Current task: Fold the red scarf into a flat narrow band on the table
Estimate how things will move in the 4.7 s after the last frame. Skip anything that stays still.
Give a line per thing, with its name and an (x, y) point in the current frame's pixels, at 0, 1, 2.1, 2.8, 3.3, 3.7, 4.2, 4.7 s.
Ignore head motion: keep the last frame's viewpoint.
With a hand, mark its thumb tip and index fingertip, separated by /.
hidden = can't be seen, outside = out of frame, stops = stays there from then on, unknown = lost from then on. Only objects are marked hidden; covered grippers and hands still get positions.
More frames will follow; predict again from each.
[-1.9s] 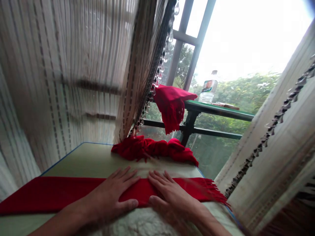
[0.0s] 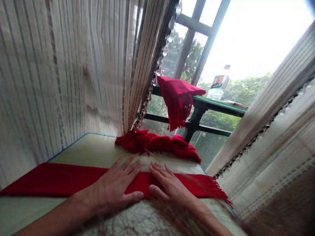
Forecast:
left hand: (145, 195)/(144, 169) (145, 198)/(145, 172) (141, 181)/(137, 184) (139, 178)/(131, 189) (139, 177)/(131, 188) (141, 180)/(133, 186) (147, 187)/(147, 169) (147, 189)/(147, 170)
right hand: (149, 189)/(147, 167) (145, 206)/(137, 182) (152, 190)/(159, 192) (154, 180)/(163, 194) (155, 172)/(160, 182) (158, 174)/(162, 182) (149, 187)/(147, 168) (167, 172)/(164, 161)

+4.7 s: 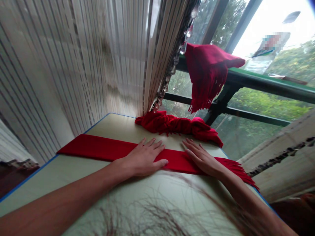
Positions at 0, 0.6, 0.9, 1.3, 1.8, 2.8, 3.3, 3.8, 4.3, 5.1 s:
right hand: (186, 151)/(182, 141) (195, 152)/(192, 144) (198, 151)/(195, 141) (181, 169)/(178, 147) (194, 171)/(189, 146) (192, 161)/(188, 148) (200, 157)/(198, 148) (203, 153)/(201, 144) (174, 164)/(171, 147) (194, 154)/(193, 142)

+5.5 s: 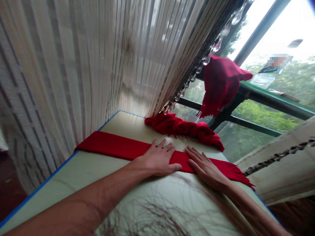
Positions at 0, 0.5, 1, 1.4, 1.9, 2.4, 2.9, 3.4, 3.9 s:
long folded red fringed scarf: (172, 159) (172, 160) (173, 160) (174, 158) (173, 158) (166, 157) stops
left hand: (183, 167)/(176, 148) (182, 168)/(176, 149) (184, 169)/(177, 149) (184, 169)/(176, 148) (180, 161)/(175, 147) (158, 155)/(156, 141) (94, 138)/(98, 131) (145, 137)/(144, 132) (171, 140)/(173, 135)
right hand: (188, 161)/(184, 150) (230, 168)/(225, 158) (181, 157)/(176, 143) (180, 160)/(177, 144) (181, 165)/(176, 147) (181, 164)/(176, 147) (180, 164)/(174, 147) (184, 156)/(178, 145) (176, 160)/(173, 145)

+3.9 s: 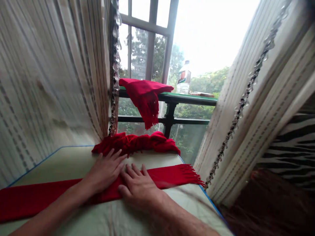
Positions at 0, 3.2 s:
left hand: (122, 164)/(127, 157) (127, 182)/(120, 179)
right hand: (118, 189)/(121, 171) (148, 203)/(159, 167)

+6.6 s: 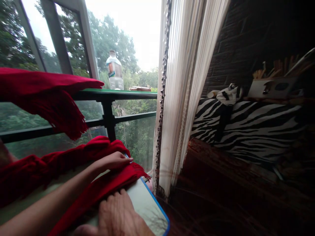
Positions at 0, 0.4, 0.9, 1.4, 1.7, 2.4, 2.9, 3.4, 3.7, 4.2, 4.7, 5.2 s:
long folded red fringed scarf: (62, 226) outside outside outside outside outside outside outside outside outside outside outside
left hand: (135, 163)/(120, 166) (122, 167)/(114, 176) (120, 161)/(117, 168) (120, 164)/(118, 170) (121, 164)/(119, 171) (121, 163)/(119, 171) (122, 165)/(121, 172) (121, 166)/(122, 172) (121, 166)/(123, 171) (129, 175)/(127, 163) (133, 187)/(129, 166) (131, 186)/(132, 169)
right hand: outside/(99, 205) (75, 234)/(100, 208) (76, 234)/(97, 196) (76, 233)/(98, 199) (78, 231)/(99, 205) (81, 229)/(99, 205) (82, 228)/(99, 204) (136, 163)/(138, 170) (129, 167)/(134, 164) (127, 162)/(131, 159) (130, 167)/(134, 163) (119, 158)/(118, 152)

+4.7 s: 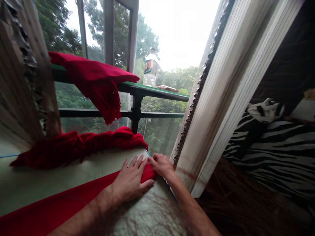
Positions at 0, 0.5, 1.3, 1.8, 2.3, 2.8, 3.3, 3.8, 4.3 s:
long folded red fringed scarf: (69, 203) (69, 202) (44, 222) (43, 223) (42, 220) (67, 204) (73, 203) (78, 200) (78, 200)
left hand: (152, 181)/(148, 160) (151, 179)/(151, 163) (115, 180)/(104, 183) (105, 182)/(90, 191) (116, 199)/(123, 178) (128, 191)/(134, 174) (130, 190)/(138, 178) stops
right hand: (148, 161)/(151, 158) (143, 149)/(141, 144) (131, 168)/(129, 160) (132, 167)/(129, 160) (133, 167)/(129, 161) (127, 169)/(123, 158) (140, 164)/(140, 156) (147, 154)/(149, 149) (147, 157)/(148, 154)

